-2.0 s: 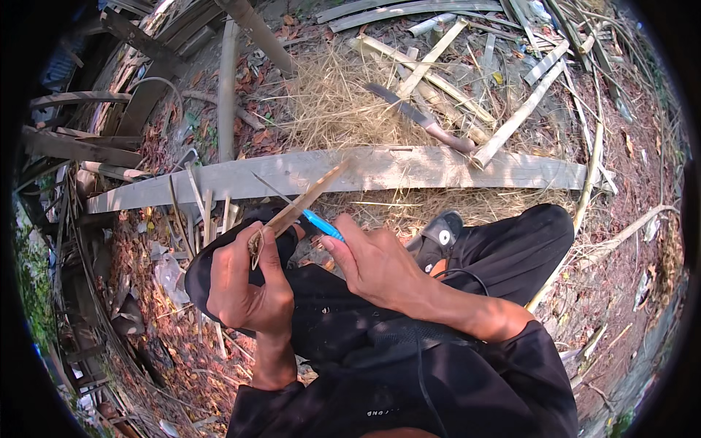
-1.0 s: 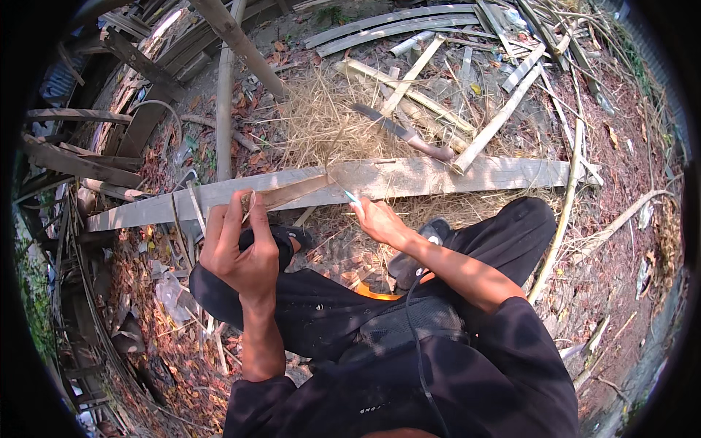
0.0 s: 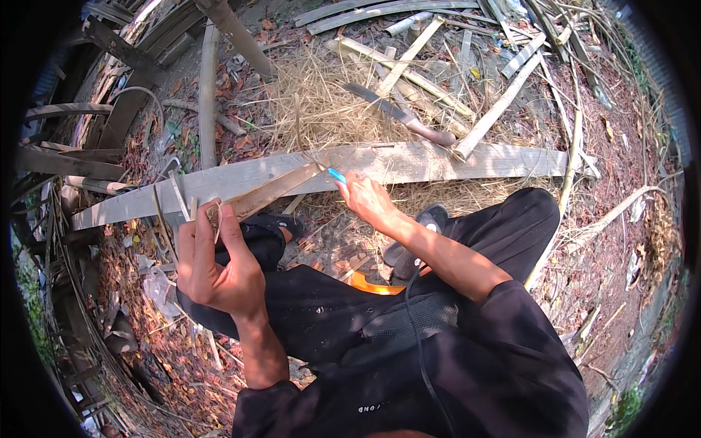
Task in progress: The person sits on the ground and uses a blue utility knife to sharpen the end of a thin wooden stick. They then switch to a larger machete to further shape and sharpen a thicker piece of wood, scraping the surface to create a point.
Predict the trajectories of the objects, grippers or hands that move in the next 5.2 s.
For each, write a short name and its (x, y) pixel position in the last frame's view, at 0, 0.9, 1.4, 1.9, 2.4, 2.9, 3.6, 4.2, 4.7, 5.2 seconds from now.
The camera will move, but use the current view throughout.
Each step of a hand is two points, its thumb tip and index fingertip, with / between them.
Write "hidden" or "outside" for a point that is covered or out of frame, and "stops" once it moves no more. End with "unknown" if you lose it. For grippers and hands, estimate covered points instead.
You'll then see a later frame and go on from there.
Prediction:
thin bamboo stick: (271, 191) (282, 186) (281, 188) (291, 190) (287, 195) (317, 172) (300, 161) (283, 202) (303, 201) (296, 211)
blue-handled knife: (334, 174) (337, 169) (333, 163) (332, 162) (348, 170) (353, 171) (351, 168) (338, 174) (346, 184) (359, 174)
left hand: (222, 210)/(212, 198) (249, 208)/(236, 194) (236, 204)/(229, 194) (263, 200)/(250, 187) (258, 210)/(246, 194) (294, 175)/(287, 158) (242, 158)/(236, 142) (230, 239)/(221, 228) (269, 243)/(256, 236) (257, 254)/(247, 245)
right hand: (339, 185)/(354, 185) (342, 174)/(356, 177) (334, 165)/(341, 180) (334, 168)/(345, 170) (351, 175)/(358, 188) (352, 177)/(363, 180) (349, 166)/(354, 179) (340, 180)/(350, 187) (349, 193)/(357, 192) (360, 181)/(370, 184)

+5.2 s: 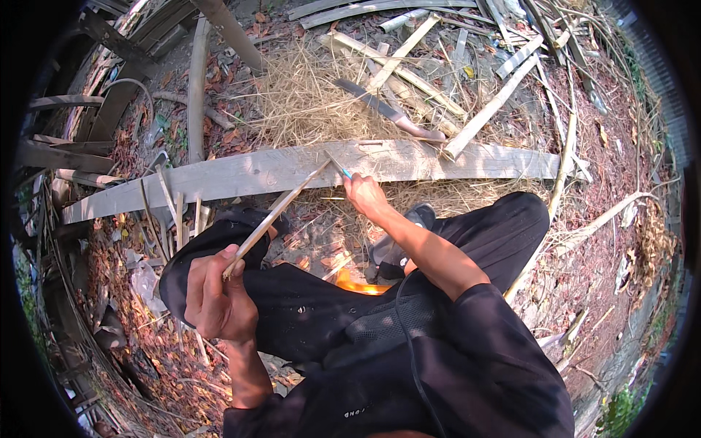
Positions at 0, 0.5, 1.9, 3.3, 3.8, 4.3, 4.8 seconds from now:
thin bamboo stick: (275, 214) (269, 201) (281, 190) (272, 189) (266, 189) (269, 185) (257, 186)
blue-handled knife: (345, 173) (373, 159) (302, 193) (311, 198) (337, 181) (333, 183) (306, 169)
left hand: (236, 257)/(226, 248) (240, 235)/(228, 224) (247, 220)/(236, 208) (235, 220)/(225, 209) (226, 221)/(216, 211) (232, 220)/(217, 212) (203, 214)/(193, 206)
right hand: (346, 180)/(357, 183) (374, 161)/(379, 196) (312, 210)/(324, 202) (325, 225)/(338, 219) (342, 198)/(351, 194) (340, 200)/(349, 191) (319, 188)/(329, 181)

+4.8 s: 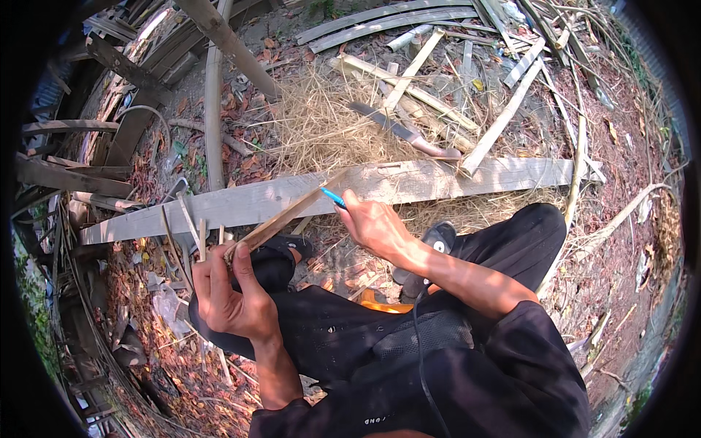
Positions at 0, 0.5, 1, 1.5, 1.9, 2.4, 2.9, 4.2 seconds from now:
blue-handled knife: (330, 195) (363, 187) (361, 186) (370, 182) (373, 194) (359, 186) (359, 184) (369, 171)
left hand: (233, 243)/(223, 236) (252, 247)/(239, 237) (249, 249)/(236, 239) (245, 253)/(231, 243) (254, 254)/(244, 243) (244, 252)/(232, 241) (241, 245)/(230, 236) (249, 250)/(235, 241)
right hand: (343, 213)/(353, 206) (369, 200)/(377, 193) (369, 198)/(376, 195) (372, 194)/(383, 192) (377, 204)/(387, 200) (363, 201)/(373, 198) (362, 195)/(372, 191) (370, 181)/(373, 194)

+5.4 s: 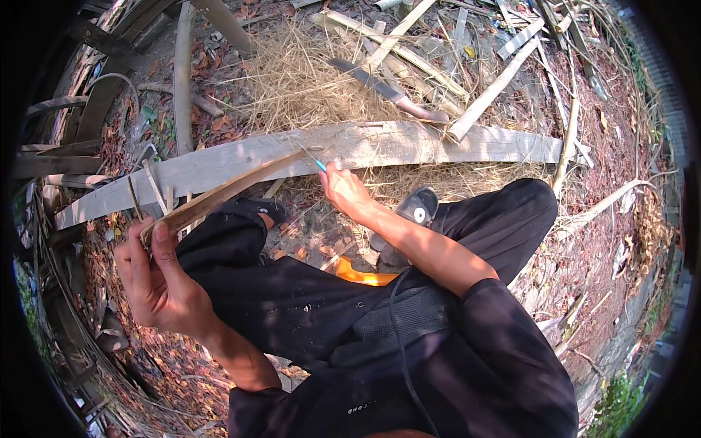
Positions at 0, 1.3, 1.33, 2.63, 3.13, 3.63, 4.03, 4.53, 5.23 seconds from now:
thin bamboo stick: (228, 191) (221, 203) (221, 204) (229, 215) (239, 228) (236, 237) (245, 233) (245, 237) (236, 227)
blue-handled knife: (320, 165) (316, 164) (313, 161) (327, 163) (342, 181) (288, 256) (289, 246) (322, 202) (294, 200)
left hand: (155, 226)/(147, 215) (162, 241)/(150, 233) (162, 242)/(150, 233) (182, 265)/(168, 258) (217, 275)/(197, 271) (227, 282)/(212, 271) (233, 280)/(217, 271) (224, 283)/(212, 274) (214, 270)/(197, 270)
right hand: (322, 175)/(331, 173) (317, 173)/(329, 176) (316, 173)/(328, 176) (331, 175)/(340, 176) (342, 191)/(355, 190) (300, 282)/(315, 268) (305, 256)/(324, 248) (328, 219)/(346, 223) (306, 209)/(322, 214)

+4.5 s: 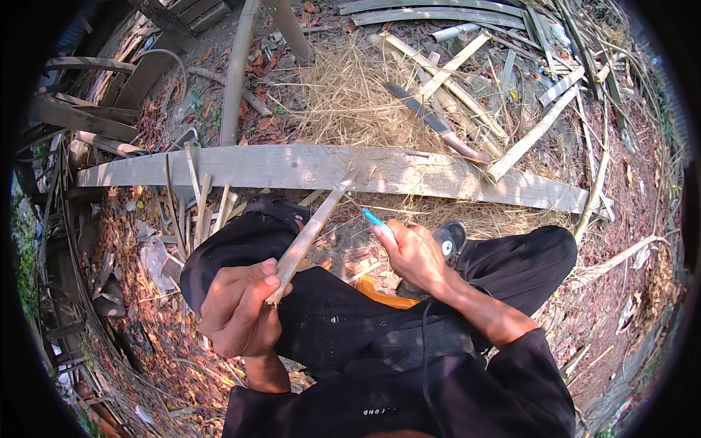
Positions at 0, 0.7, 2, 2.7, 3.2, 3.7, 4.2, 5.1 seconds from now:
thin bamboo stick: (308, 237) (297, 225) (282, 225) (282, 236) (284, 228) (287, 229) (279, 225) (275, 220)
blue-handled knife: (370, 217) (342, 209) (363, 188) (354, 225) (342, 229) (370, 196) (359, 187) (353, 191)
left hand: (274, 277)/(267, 266) (265, 262)/(248, 259) (245, 260)/(230, 257) (260, 267)/(247, 262) (253, 262)/(238, 259) (254, 259)/(237, 257) (247, 260)/(229, 256) (223, 250)/(212, 239)
right hand: (374, 235)/(388, 241) (355, 220)/(366, 229) (372, 199)/(384, 204) (355, 252)/(371, 256) (355, 233)/(372, 243) (370, 208)/(381, 215) (367, 198)/(378, 207) (352, 202)/(364, 208)

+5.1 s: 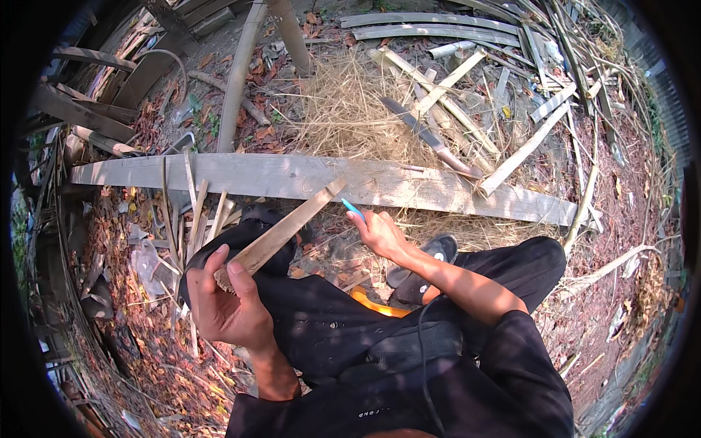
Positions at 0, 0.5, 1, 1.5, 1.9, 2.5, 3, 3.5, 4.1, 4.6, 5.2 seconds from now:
thin bamboo stick: (280, 233) (276, 240) (272, 238) (264, 232) (281, 217) (304, 215) (308, 219) (295, 215) (282, 211) (291, 212) (328, 175)
blue-handled knife: (349, 207) (303, 244) (409, 201) (293, 233) (342, 197) (297, 242) (396, 235) (321, 209) (347, 194) (338, 191) (360, 193)
left hand: (229, 260)/(218, 249) (238, 264)/(230, 255) (231, 251)/(227, 243) (215, 241)/(203, 239) (241, 238)/(228, 235) (263, 239)/(255, 251) (280, 230)/(273, 245) (258, 239)/(248, 250) (229, 220)/(225, 231) (252, 215)/(246, 228) (287, 171)/(276, 182)
right hand: (348, 218)/(360, 224) (313, 261)/(334, 256) (402, 212)/(408, 209) (304, 257)/(314, 251) (350, 223)/(362, 219) (311, 267)/(328, 260) (388, 232)/(400, 235) (326, 224)/(340, 220) (347, 201)/(356, 208) (343, 207)/(354, 203) (361, 201)/(371, 205)

